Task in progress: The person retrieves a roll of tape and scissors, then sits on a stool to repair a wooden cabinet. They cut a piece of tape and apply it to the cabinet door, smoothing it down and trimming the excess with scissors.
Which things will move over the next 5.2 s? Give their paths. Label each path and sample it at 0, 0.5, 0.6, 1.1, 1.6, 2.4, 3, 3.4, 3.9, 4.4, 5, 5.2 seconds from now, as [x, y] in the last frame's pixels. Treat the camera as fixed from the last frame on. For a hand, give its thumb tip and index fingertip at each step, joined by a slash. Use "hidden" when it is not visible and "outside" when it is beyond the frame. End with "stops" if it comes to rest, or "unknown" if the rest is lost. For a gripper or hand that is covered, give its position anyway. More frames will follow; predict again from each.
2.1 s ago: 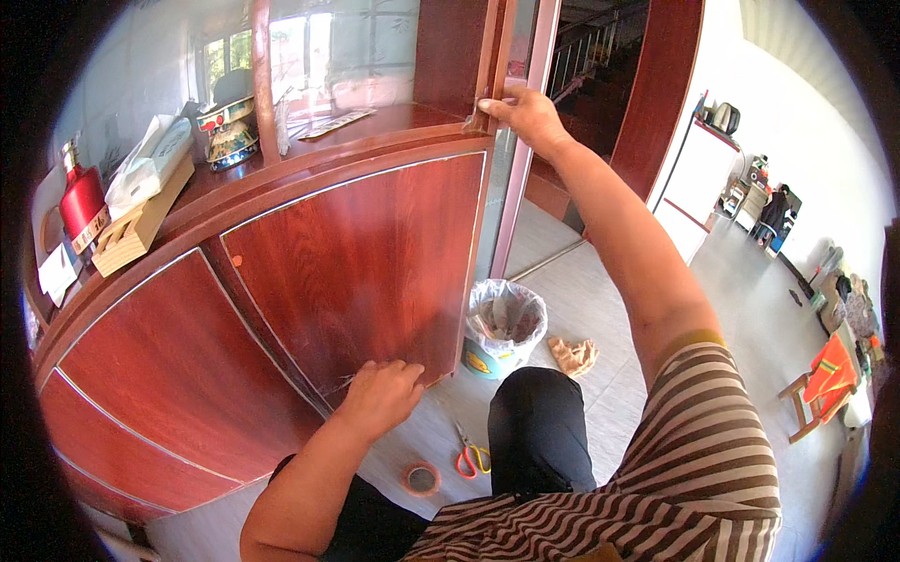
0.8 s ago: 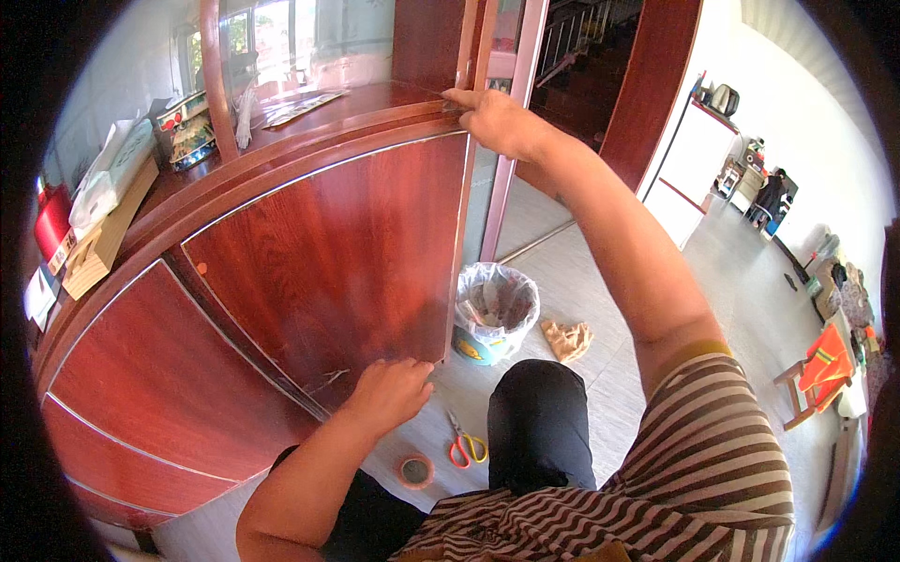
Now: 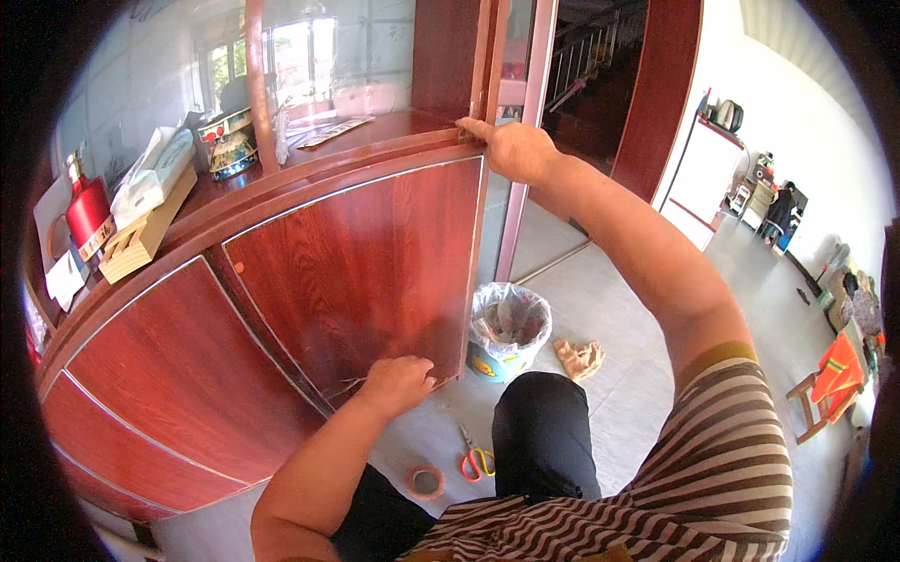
scissors with orange and yellow handles: [472, 454] [472, 454] [472, 454] [472, 454] [472, 454] [466, 435] [519, 207] [522, 160] [520, 158] [508, 138] [559, 182] [569, 256]
left hand: [432, 379]/[425, 368] [424, 386]/[418, 373] [426, 387]/[421, 373] [429, 380]/[423, 368] [392, 386]/[387, 369] [385, 396]/[379, 380] [426, 386]/[421, 369] [422, 385]/[416, 368] [420, 384]/[414, 368] [422, 385]/[415, 369] [454, 332]/[459, 296] [471, 203]/[475, 164]
right hand: [493, 149]/[462, 120] [486, 113]/[471, 102] [484, 120]/[470, 112] [481, 122]/[472, 116] [483, 447]/[491, 447] [469, 450]/[478, 443] [504, 209]/[503, 193] [501, 151]/[521, 171] [497, 150]/[513, 165] [471, 139]/[494, 149] [529, 183]/[528, 159] [530, 257]/[533, 236]

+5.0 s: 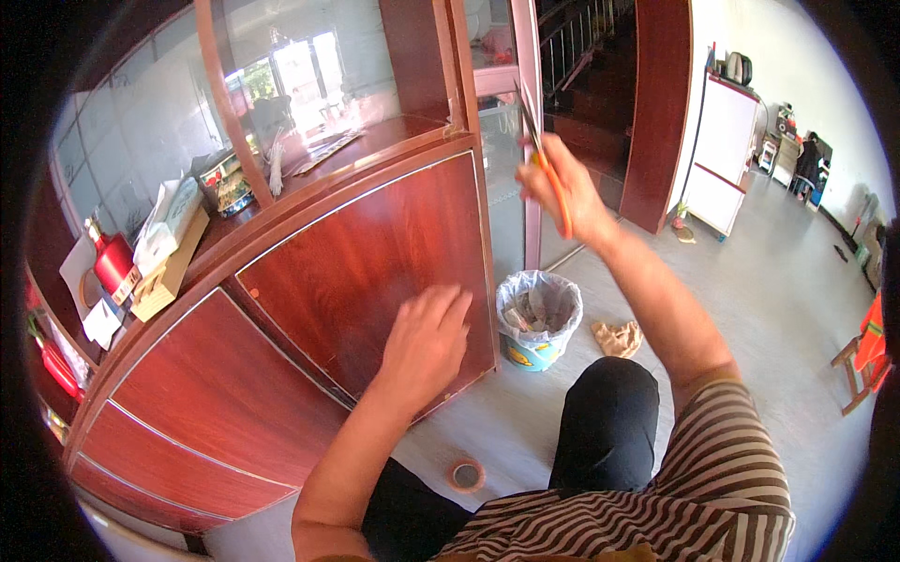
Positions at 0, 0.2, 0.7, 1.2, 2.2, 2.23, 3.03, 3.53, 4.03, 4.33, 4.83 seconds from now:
scissors with orange and yellow handles: [544, 166] [568, 242] [544, 279] [534, 294] [544, 295] [545, 295] [541, 303] [535, 302] [542, 300] [554, 297] [540, 303]
left hand: [465, 330]/[466, 295] [464, 201]/[461, 161] [451, 160]/[446, 131] [423, 127]/[430, 126] [432, 101]/[422, 96] [434, 103]/[423, 96] [433, 132]/[423, 123] [440, 132]/[418, 121] [435, 133]/[418, 121] [422, 137]/[411, 126] [440, 130]/[418, 118]
right hand: [522, 170]/[519, 145] [542, 244]/[543, 222] [515, 300]/[517, 280] [511, 313]/[515, 295] [515, 313]/[523, 297] [516, 313]/[524, 297] [517, 320]/[518, 300] [510, 323]/[512, 303] [517, 323]/[518, 301] [523, 319]/[524, 300] [513, 327]/[517, 306]

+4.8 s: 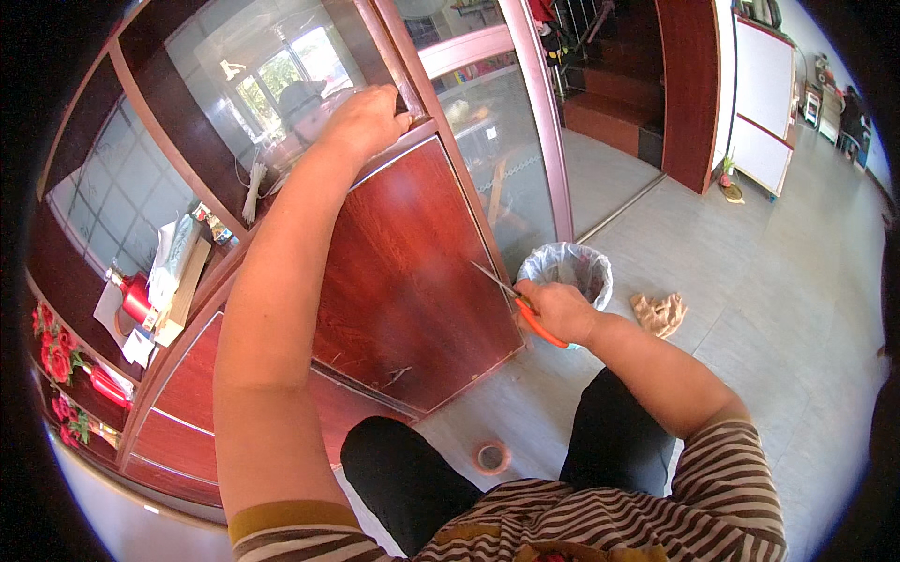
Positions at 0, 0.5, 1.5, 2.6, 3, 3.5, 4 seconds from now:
left hand: [408, 118]/[386, 110] [403, 121]/[385, 112] [384, 134]/[384, 116] [405, 80]/[388, 95] [419, 114]/[398, 107] [413, 89]/[401, 101] [415, 112]/[400, 107]

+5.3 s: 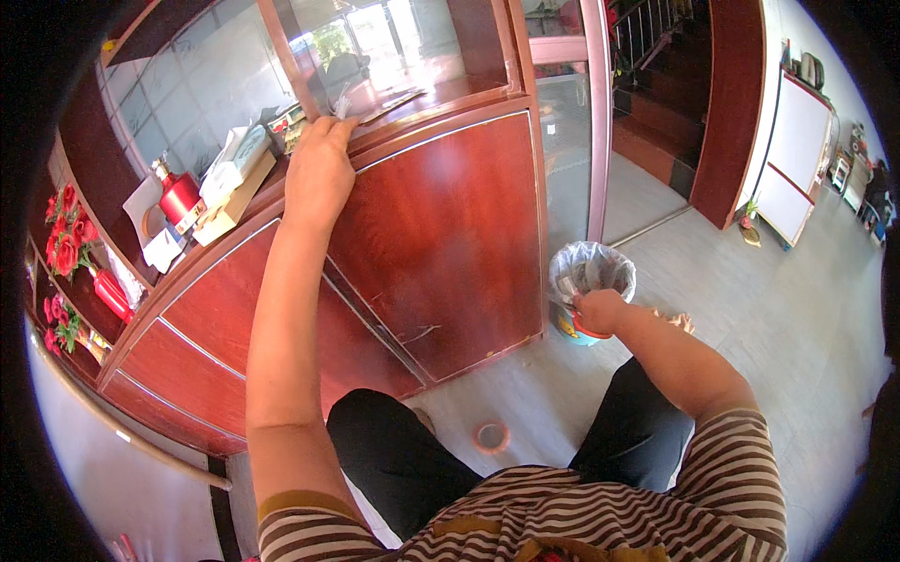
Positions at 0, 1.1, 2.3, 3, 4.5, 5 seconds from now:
scissors with orange and yellow handles: [579, 318] [568, 424] [557, 405] stops
roll of clear tape with red stripe: [491, 437] [491, 437] [498, 260] [562, 213] stops
left hand: [336, 147]/[353, 121] [398, 329]/[401, 317] [467, 255]/[474, 247] [549, 235]/[552, 206] [549, 227]/[557, 209] [543, 213]/[553, 211]
right hand: [577, 316]/[584, 312] [550, 418]/[553, 411] [513, 265]/[501, 259] [593, 208]/[569, 204] [552, 270]/[560, 248] [552, 272]/[557, 246]

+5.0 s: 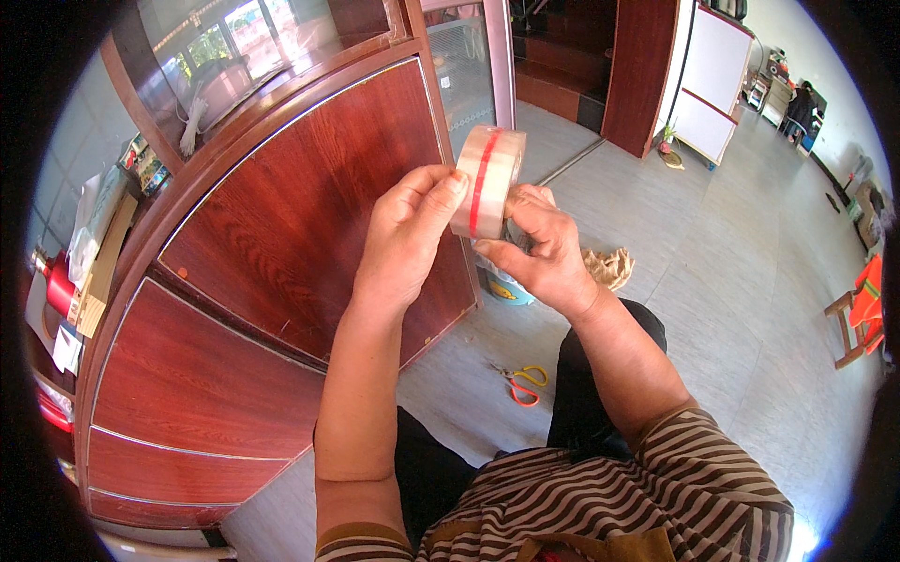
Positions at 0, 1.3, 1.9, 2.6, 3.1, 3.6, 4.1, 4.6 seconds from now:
roll of clear tape with red stripe: [487, 183] [506, 177] [494, 193] [513, 276] [500, 296] [504, 290] [508, 274] [497, 261]
left hand: [458, 181]/[470, 176] [467, 199]/[486, 180] [461, 198]/[475, 186] [488, 265]/[501, 255] [479, 289]/[504, 275] [480, 297]/[505, 268] [444, 281]/[475, 253] [495, 256]/[484, 210]
right hand: [483, 252]/[482, 219] [482, 252]/[486, 215] [496, 254]/[493, 228] [522, 230]/[536, 261] [513, 245]/[531, 271] [513, 235]/[526, 267] [531, 204]/[520, 249] [517, 190]/[501, 235]

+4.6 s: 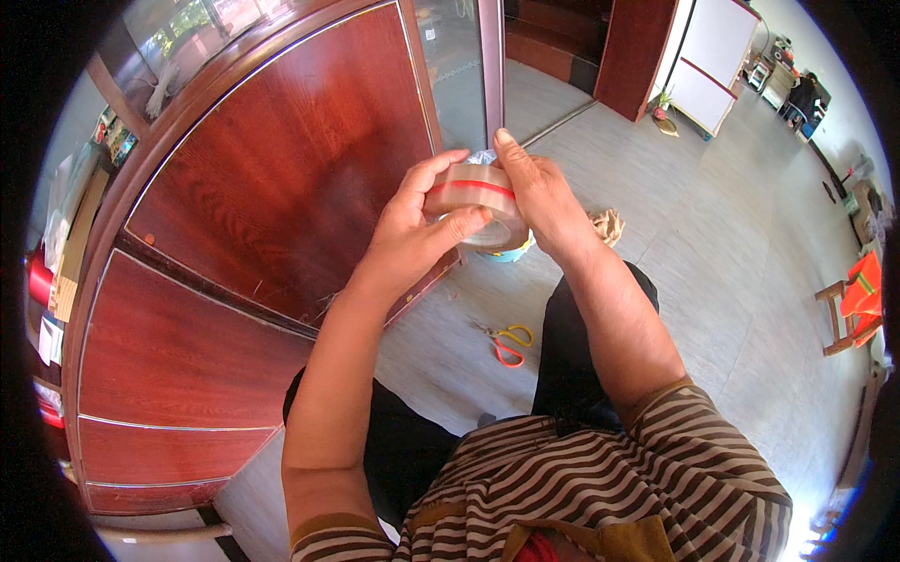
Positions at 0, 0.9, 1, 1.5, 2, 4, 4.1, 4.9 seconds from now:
roll of clear tape with red stripe: [475, 207] [465, 177] [463, 176] [475, 156] [456, 171] [473, 166] [473, 166] [462, 191]
left hand: [475, 204]/[464, 156] [457, 197]/[446, 132] [459, 202]/[444, 129] [469, 208]/[439, 135] [441, 161]/[452, 171] [471, 205]/[468, 158] [474, 207]/[469, 157] [434, 208]/[433, 160]
right hand: [501, 134]/[483, 183] [486, 151]/[446, 161] [486, 148]/[446, 158] [527, 121]/[474, 119] [486, 153]/[459, 154] [502, 166]/[469, 182] [505, 165]/[472, 181] [505, 176]/[515, 150]

